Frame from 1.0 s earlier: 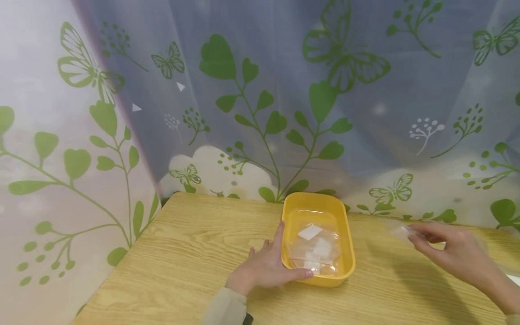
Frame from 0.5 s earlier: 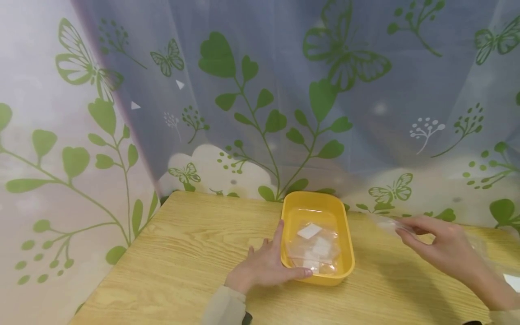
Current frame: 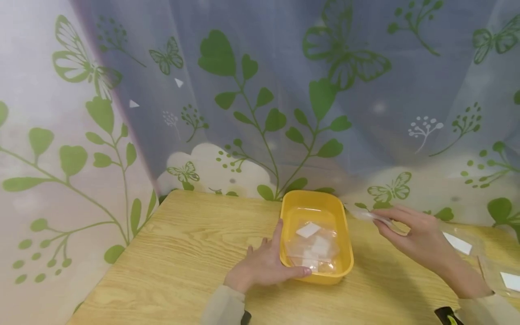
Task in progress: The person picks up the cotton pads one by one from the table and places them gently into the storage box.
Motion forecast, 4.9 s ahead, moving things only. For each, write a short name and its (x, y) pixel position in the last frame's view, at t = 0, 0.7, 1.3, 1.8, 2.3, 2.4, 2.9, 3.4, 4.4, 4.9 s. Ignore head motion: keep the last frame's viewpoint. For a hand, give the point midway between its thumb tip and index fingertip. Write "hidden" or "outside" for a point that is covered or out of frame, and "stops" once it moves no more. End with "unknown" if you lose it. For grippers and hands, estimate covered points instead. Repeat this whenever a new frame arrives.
cotton pad in clear bag: (367, 216) (332, 210) (318, 208) (310, 212) (309, 225) stops
right hand: (366, 216) (336, 211) (323, 209) (314, 211) (314, 218) (315, 218) (330, 223) (346, 230) (383, 236) (405, 238)

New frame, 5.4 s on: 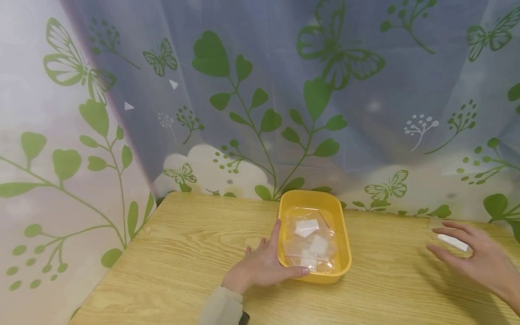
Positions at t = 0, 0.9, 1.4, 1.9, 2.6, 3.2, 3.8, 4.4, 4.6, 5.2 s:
cotton pad in clear bag: (453, 242) (453, 242) (452, 239) (451, 241) (450, 240) (442, 240) (430, 240) (409, 239) (404, 239) (388, 233)
right hand: (423, 234) (438, 227) (443, 232) (441, 237) (437, 237) (431, 238) (420, 238) (403, 241) (399, 242) (385, 236)

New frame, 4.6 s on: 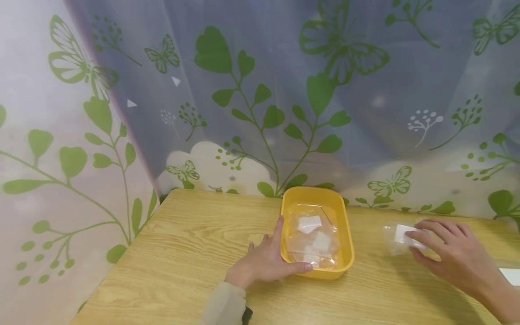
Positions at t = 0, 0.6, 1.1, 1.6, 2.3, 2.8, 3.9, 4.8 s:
cotton pad in clear bag: (407, 235) (392, 229) (375, 224) (351, 219) (328, 215) (319, 214) (310, 222) (311, 223)
right hand: (402, 239) (388, 233) (371, 227) (349, 221) (327, 218) (316, 215) (314, 217) (339, 224)

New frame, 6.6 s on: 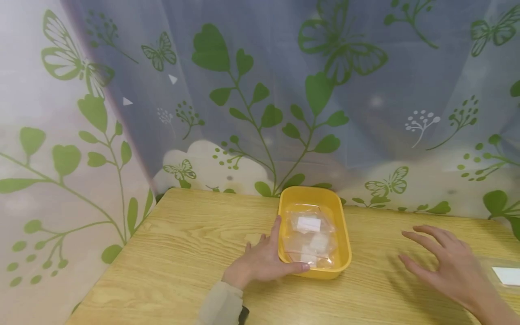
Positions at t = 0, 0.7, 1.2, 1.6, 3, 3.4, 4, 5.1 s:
cotton pad in clear bag: (506, 275) (506, 275) (506, 275) (506, 275) (496, 276) (489, 271) (478, 262) (450, 241)
right hand: (394, 242) (421, 249) (452, 253) (469, 249) (477, 265) unknown

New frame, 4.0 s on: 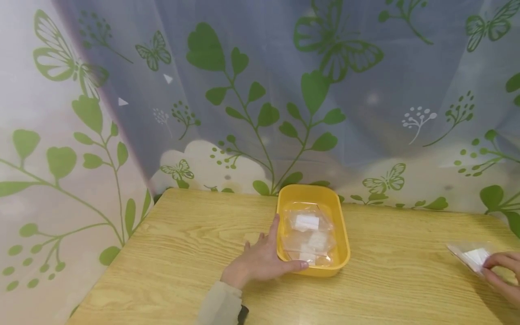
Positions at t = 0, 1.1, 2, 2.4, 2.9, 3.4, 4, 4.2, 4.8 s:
cotton pad in clear bag: (475, 258) (445, 237) (418, 226) (401, 221) (372, 218) (357, 219) (343, 218) (339, 218) (329, 220)
right hand: (468, 260) (444, 248) (419, 240) (401, 234) (374, 230) (360, 229) (347, 230) (343, 228) (334, 231)

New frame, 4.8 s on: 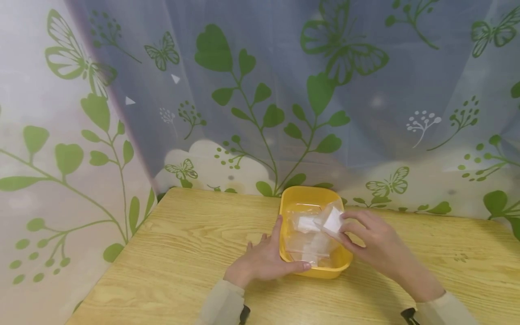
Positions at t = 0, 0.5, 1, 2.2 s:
cotton pad in clear bag: (332, 221) (324, 224) (319, 226) (313, 235)
right hand: (337, 232) (330, 234) (325, 236) unknown

